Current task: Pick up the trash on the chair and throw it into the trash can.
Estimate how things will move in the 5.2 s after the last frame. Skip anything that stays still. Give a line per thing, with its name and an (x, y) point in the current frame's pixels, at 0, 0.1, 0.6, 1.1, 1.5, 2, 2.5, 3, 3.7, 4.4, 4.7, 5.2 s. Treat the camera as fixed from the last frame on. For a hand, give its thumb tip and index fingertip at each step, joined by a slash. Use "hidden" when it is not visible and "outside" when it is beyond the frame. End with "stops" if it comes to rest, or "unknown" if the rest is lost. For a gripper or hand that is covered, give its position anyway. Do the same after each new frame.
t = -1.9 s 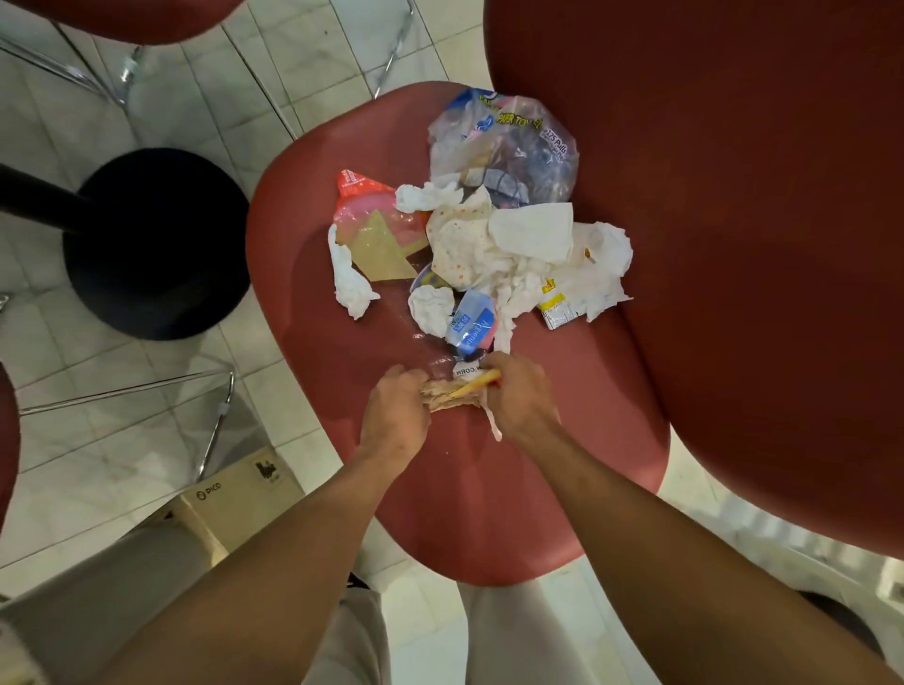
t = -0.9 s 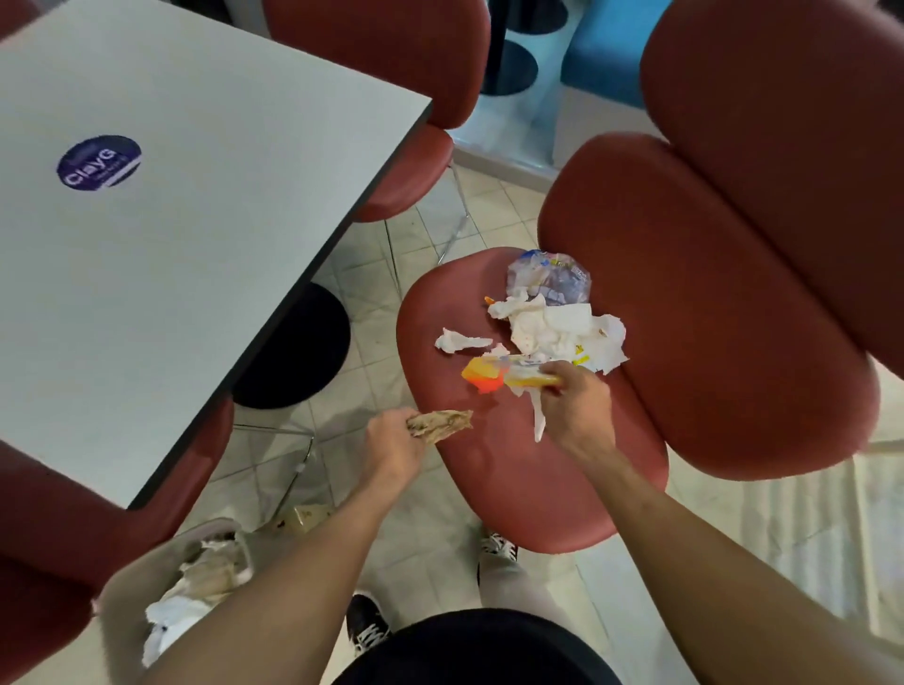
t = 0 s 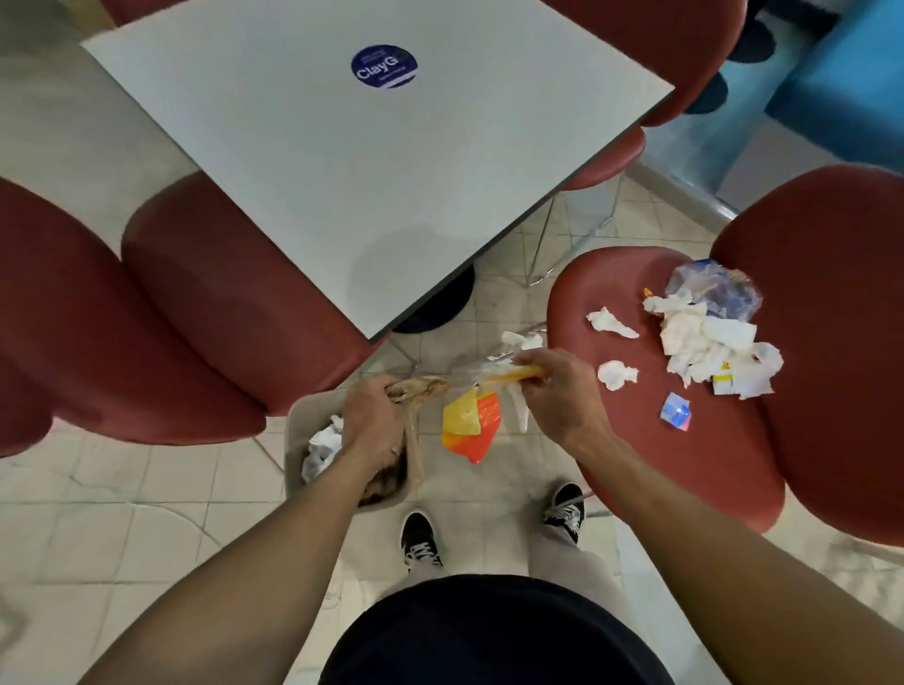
crumpled brown paper: (417, 388) (385, 398) (317, 440) (308, 455) (309, 449) (330, 436) stops
bunch of yellow and red plastic wrappers: (477, 407) (450, 416) (370, 444) (358, 465) (366, 444) (371, 430) stops
balled-up white tissue: (616, 374) (616, 374) (616, 374) (616, 374) (616, 374) (616, 374) (616, 374) (600, 389) (595, 402) (518, 400) (454, 416) (351, 448)
small blue packet: (677, 411) (677, 411) (677, 411) (677, 411) (677, 411) (677, 411) (677, 411) (655, 415) (644, 417) (581, 412) (525, 418) (411, 431)
left hand: (401, 401)/(410, 395) (368, 414)/(379, 398) (297, 467)/(291, 460) (338, 483)/(324, 465) (349, 464)/(339, 450) (446, 418)/(439, 398) (602, 387)/(591, 366) (628, 384)/(636, 363) (623, 385)/(630, 379) (542, 403)/(538, 394) (467, 427)/(464, 418) (341, 462)/(330, 452)
right hand: (531, 382)/(513, 362) (496, 383)/(479, 366) (379, 416)/(358, 405) (353, 475)/(352, 451) (366, 445)/(353, 410) (484, 419)/(474, 378) (641, 406)/(635, 380) (667, 411)/(665, 387) (684, 400)/(668, 389) (629, 401)/(616, 395) (566, 406)/(554, 403) (427, 420)/(419, 422)

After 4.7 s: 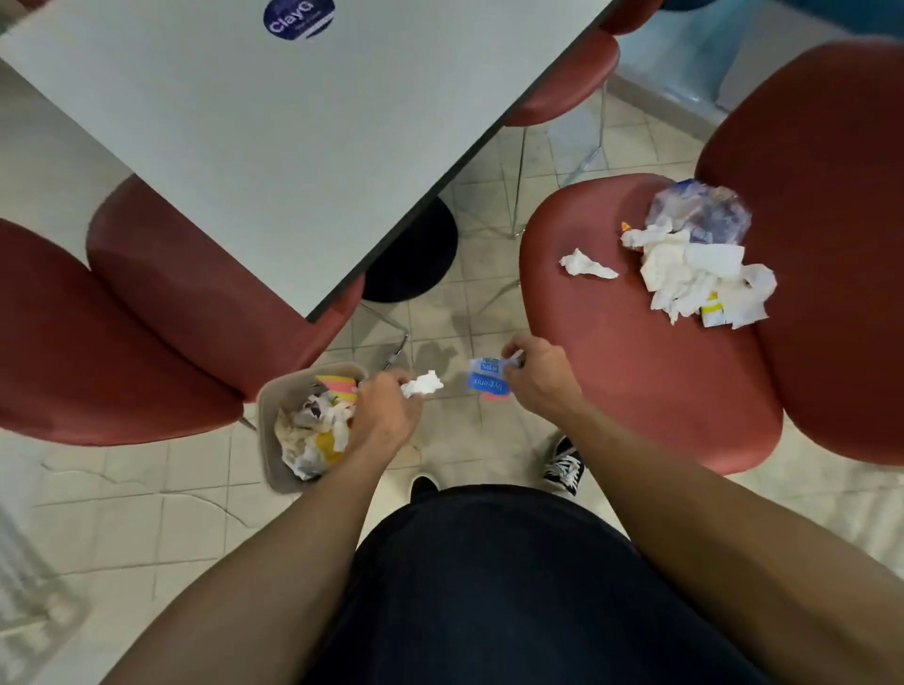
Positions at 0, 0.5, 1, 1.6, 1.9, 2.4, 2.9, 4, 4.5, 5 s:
balled-up white tissue: (422, 383) (307, 429) hidden hidden hidden hidden hidden hidden hidden hidden
small blue packet: (490, 377) (374, 403) (337, 407) (337, 407) (337, 407) (337, 407) (337, 407) (337, 407) (337, 407) hidden
long twisted white tissue: (586, 266) (586, 266) (586, 266) (586, 266) (586, 266) (586, 266) (599, 271) (606, 286) (501, 335) (387, 387)
small stained napkin: (661, 266) (661, 266) (661, 266) (661, 266) (661, 266) (661, 266) (652, 266) (650, 288) (582, 331) (451, 377)
left hand: (418, 394)/(415, 385) (296, 442)/(286, 433) (283, 425)/(281, 411) (413, 368)/(405, 346) (517, 309)/(506, 284) (619, 256)/(610, 237) (600, 278)/(604, 254) (592, 287)/(591, 286) (488, 345)/(488, 345) (366, 410)/(371, 412)
right hand: (514, 361)/(503, 360) (370, 392)/(360, 395) (354, 413)/(348, 374) (487, 363)/(486, 330) (606, 323)/(608, 301) (671, 272)/(669, 244) (660, 280)/(661, 243) (673, 285)/(659, 267) (601, 330)/(595, 310) (465, 373)/(463, 355)

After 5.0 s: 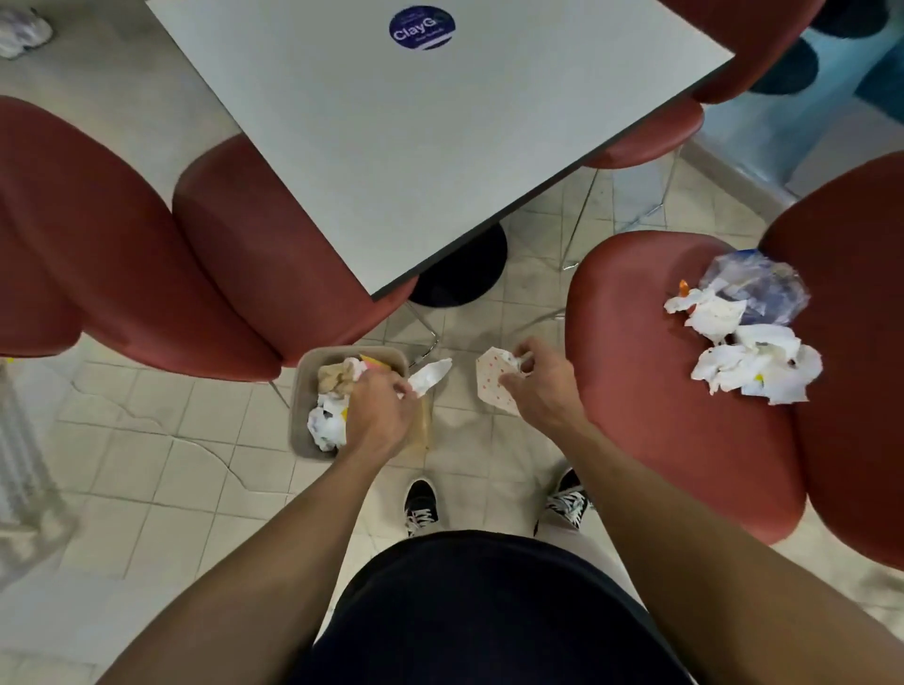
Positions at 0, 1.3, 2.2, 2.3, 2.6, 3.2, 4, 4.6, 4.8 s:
small stained napkin: (496, 379) (377, 382) (377, 382) (377, 382) (377, 382) (377, 382) (377, 382) hidden hidden
large stained napkin: (716, 316) (716, 316) (716, 316) (716, 316) (730, 319) (729, 326) (555, 365) (347, 402) (326, 405)
folded white napkin: (767, 339) (767, 339) (767, 339) (767, 339) (764, 336) (785, 324) (608, 346) (384, 364) (361, 381)
left hand: (408, 392)/(412, 395) (484, 365)/(465, 350) (742, 314)/(738, 297) (737, 309)/(740, 295) (725, 307)/(745, 295) (727, 306)/(725, 303) (541, 344)/(539, 341) (328, 388)/(326, 382) (305, 394)/(301, 391)
right hand: (511, 378)/(513, 361) (530, 360)/(545, 334) (793, 345)/(800, 321) (796, 349)/(797, 321) (785, 354)/(779, 331) (804, 344)/(809, 326) (622, 364)/(623, 345) (404, 377)/(403, 354) (371, 390)/(375, 356)

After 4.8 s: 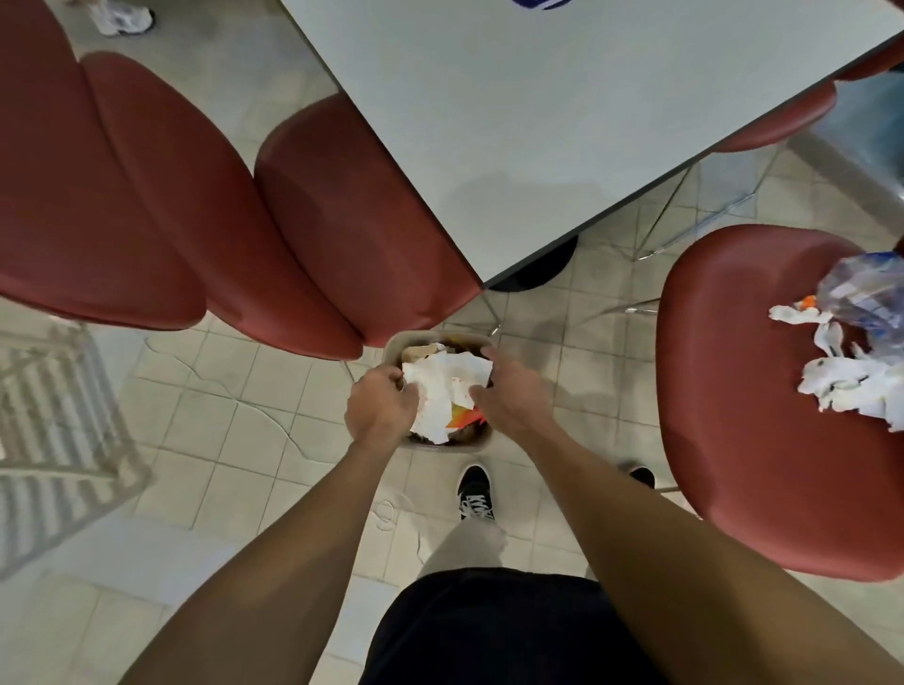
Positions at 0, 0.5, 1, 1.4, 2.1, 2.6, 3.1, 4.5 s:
long crumpled white tissue: (825, 379) (825, 379) (825, 379) (825, 379) (831, 381) (839, 366) (751, 354) (420, 369)
ragged white tissue: (857, 393) (857, 393) (857, 393) (857, 393) (853, 393) (886, 394) (819, 385) (456, 374)
left hand: (410, 382)/(405, 378) (492, 368)/(478, 354) (686, 348)/(675, 328) (836, 363)/(831, 346) (828, 368)/(839, 376) (829, 360)/(839, 367) (736, 359)/(747, 366) (426, 385)/(414, 372)
right hand: (483, 385)/(484, 348) (558, 390)/(557, 355) (763, 375)/(761, 350) outside (874, 397)/(868, 382) outside/(903, 381) (848, 394)/(836, 367) (466, 390)/(461, 359)

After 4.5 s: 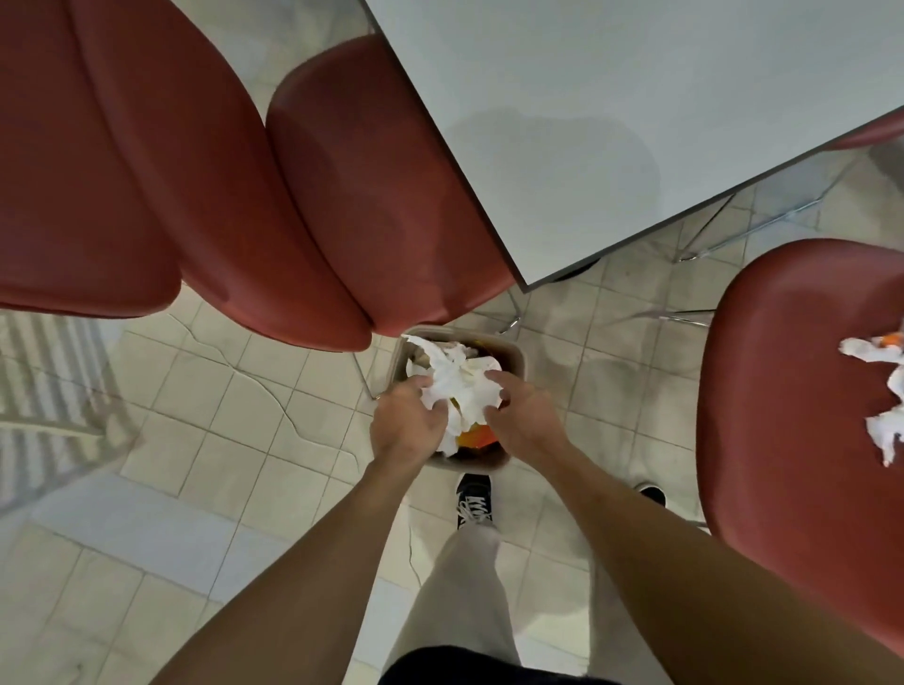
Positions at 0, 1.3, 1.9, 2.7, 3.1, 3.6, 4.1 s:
small crumpled white tissue: (887, 431) (887, 431) (886, 435) (869, 425) (879, 398) (762, 357) (482, 355)
thin crumpled white tissue: outside outside outside outside outside (838, 376) (577, 372)
left hand: (443, 395)/(430, 377) outside outside outside outside (820, 373)/(809, 360) (483, 372)/(485, 352)
right hand: (490, 407)/(487, 368) outside outside outside outside outside/(882, 382) (620, 378)/(602, 373)

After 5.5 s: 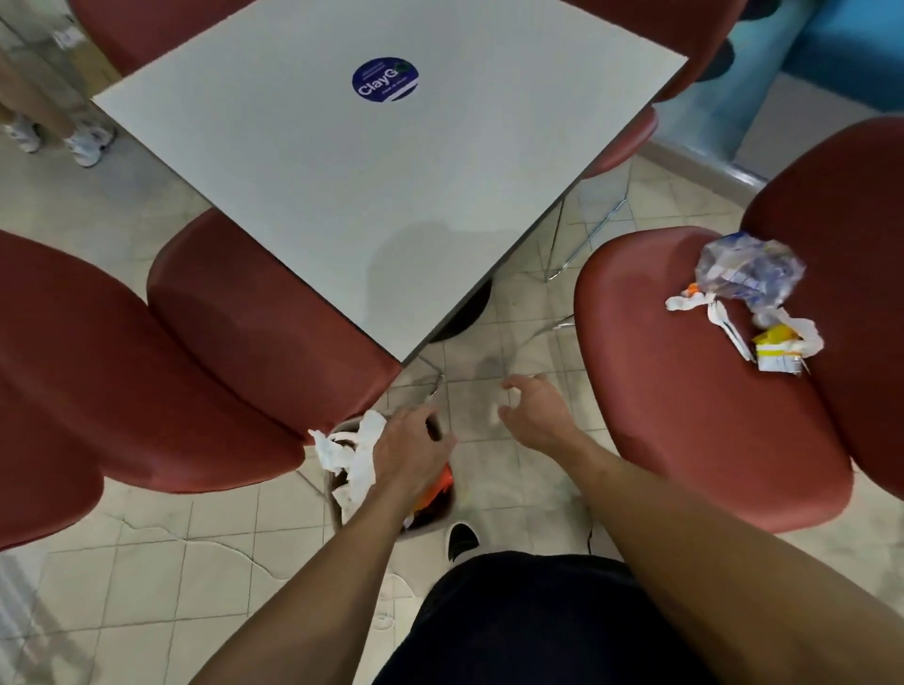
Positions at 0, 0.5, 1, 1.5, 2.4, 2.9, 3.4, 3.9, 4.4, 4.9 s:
white tissue with orange wrapper: (689, 298) (689, 298) (689, 298) (698, 298) (697, 325) (565, 393) (381, 476) (385, 471) (395, 468) (408, 464)
stained white tissue: (802, 336) (802, 336) (802, 336) (796, 323) (777, 345) (633, 386) (456, 447) (431, 484) (440, 470) hidden
left hand: (454, 432)/(445, 423) (598, 375)/(576, 348) (711, 317)/(699, 294) (697, 313)/(698, 282) (693, 330)/(691, 337) (564, 401)/(557, 398) (394, 484)/(378, 496) (403, 483)/(392, 474) (413, 476)/(397, 472) (532, 432)/(519, 417)
right hand: (503, 405)/(503, 378) (671, 380)/(662, 365) (801, 334)/(799, 319) (797, 339)/(785, 310) (795, 351)/(780, 347) (647, 400)/(644, 394) (479, 459)/(474, 462) (434, 480)/(433, 484) (461, 471)/(458, 441) (578, 430)/(577, 396)

